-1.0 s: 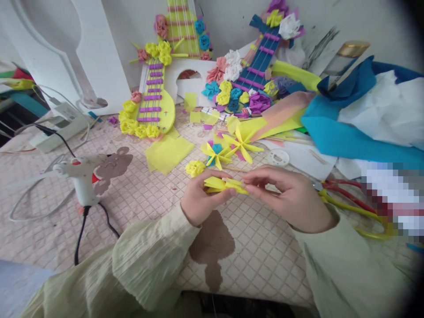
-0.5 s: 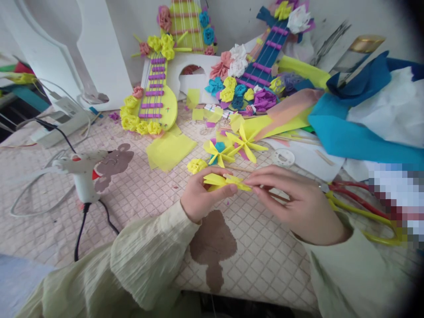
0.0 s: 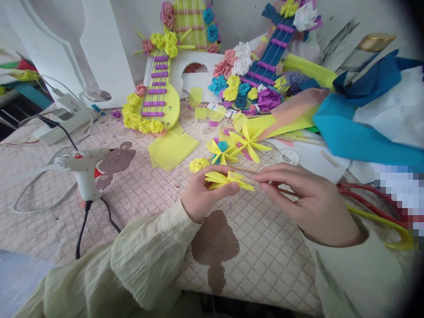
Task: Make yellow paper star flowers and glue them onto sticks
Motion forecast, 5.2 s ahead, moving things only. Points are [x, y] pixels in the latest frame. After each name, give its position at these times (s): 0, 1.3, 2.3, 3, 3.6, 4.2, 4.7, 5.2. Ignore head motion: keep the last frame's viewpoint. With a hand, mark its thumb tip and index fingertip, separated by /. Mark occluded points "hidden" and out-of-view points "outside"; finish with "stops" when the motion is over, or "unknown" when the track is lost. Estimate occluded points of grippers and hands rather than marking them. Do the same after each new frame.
yellow paper star flower: [229, 180] [234, 192] [229, 190] stops
thin wooden stick: [278, 189] [275, 191] [275, 197] [274, 197] [275, 198] stops
left hand: [239, 186]/[232, 174] [246, 204]/[245, 185] [244, 198]/[243, 188] [243, 197]/[240, 184] stops
right hand: [266, 187]/[255, 183] [257, 191]/[253, 191] [257, 194]/[249, 195] [262, 193]/[246, 193] [262, 194]/[247, 194] [262, 194]/[246, 196] stops

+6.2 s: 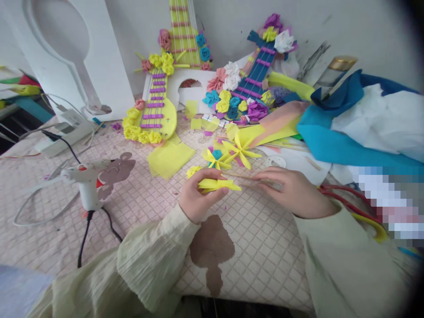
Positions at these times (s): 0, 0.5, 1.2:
yellow paper star flower: [219, 185] [228, 198] [231, 202]
thin wooden stick: [255, 180] [254, 191] [268, 207]
left hand: [230, 190]/[222, 177] [236, 206]/[237, 188] [241, 212]/[238, 187]
right hand: [260, 183]/[252, 180] [230, 190]/[228, 191] [279, 131]/[287, 138]

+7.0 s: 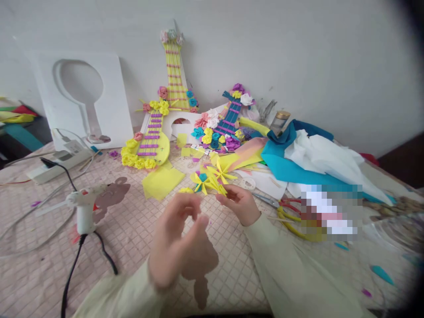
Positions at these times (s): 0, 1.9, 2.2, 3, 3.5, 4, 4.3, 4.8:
yellow paper star flower: [219, 187] [212, 201] [213, 201] [211, 195] [213, 197] [212, 198] [211, 199] [211, 201]
thin wooden stick: hidden [247, 216] [248, 217] [258, 203] [270, 216] [261, 215] stops
left hand: [198, 205]/[197, 195] [221, 207]/[219, 203] [220, 207]/[218, 202] [217, 199]/[214, 192] [215, 196]/[212, 190] [210, 201]/[210, 195] [212, 204]/[214, 194] [213, 205]/[215, 197]
right hand: [218, 197]/[217, 189] [309, 185]/[324, 194] [308, 188]/[327, 198] [212, 191]/[209, 189] [217, 195]/[217, 194] [219, 201]/[222, 199] [219, 204]/[220, 199] [217, 207]/[215, 201]

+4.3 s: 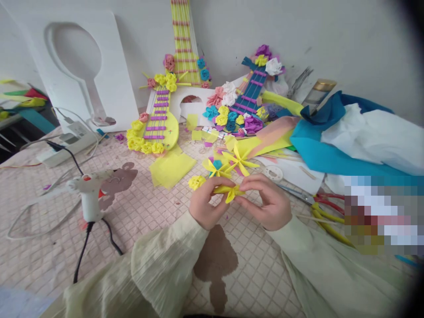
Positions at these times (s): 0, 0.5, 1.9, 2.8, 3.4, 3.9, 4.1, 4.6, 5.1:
left hand: [230, 197]/[233, 186] [231, 199]/[234, 189] [233, 200]/[234, 192] [240, 199]/[232, 194] [234, 193]/[230, 194] [234, 190]/[227, 189] [235, 190]/[229, 190] stops

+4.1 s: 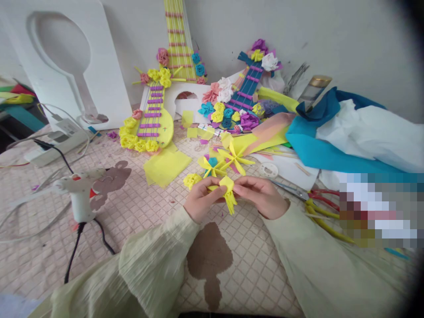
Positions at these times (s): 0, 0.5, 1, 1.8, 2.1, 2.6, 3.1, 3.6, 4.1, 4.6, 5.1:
yellow paper star flower: [227, 191] [225, 188] [224, 189] [224, 193] [224, 194] [223, 194] [225, 197] [226, 199] [227, 200] stops
thin wooden stick: [301, 213] [299, 212] [297, 211] [297, 212] [243, 183] [243, 185] [250, 192] stops
left hand: [229, 188]/[224, 188] [226, 190]/[225, 189] [230, 191]/[228, 190] [228, 189]/[228, 190] [227, 188]/[224, 190] [227, 187]/[224, 188] [228, 195]/[230, 189] [232, 198]/[235, 196] [232, 198]/[236, 195] [233, 198]/[235, 194] [231, 195]/[232, 194]
right hand: [233, 189]/[232, 190] [234, 190]/[236, 192] [233, 191]/[236, 194] [230, 194]/[229, 195] [245, 196]/[245, 190] [251, 187]/[248, 188] [242, 193]/[240, 197] [238, 195]/[239, 199] [236, 195]/[241, 201] [236, 194]/[243, 200] [237, 193]/[238, 198]

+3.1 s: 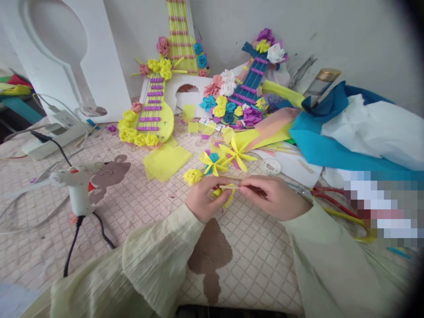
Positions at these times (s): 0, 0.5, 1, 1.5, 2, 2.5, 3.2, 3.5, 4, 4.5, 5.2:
yellow paper star flower: [226, 193] [226, 195] [227, 196] [229, 199] [229, 198] [231, 197] [230, 199] [231, 200] [231, 200] [230, 199] [228, 192]
left hand: [229, 191]/[231, 185] [233, 194]/[236, 191] [233, 194]/[237, 191] [234, 194]/[236, 190] [232, 191]/[233, 190] [232, 193]/[233, 184] [230, 192]/[232, 190] [231, 194]/[233, 189] [231, 190]/[233, 187] [230, 192]/[233, 189] [232, 190]/[231, 185]

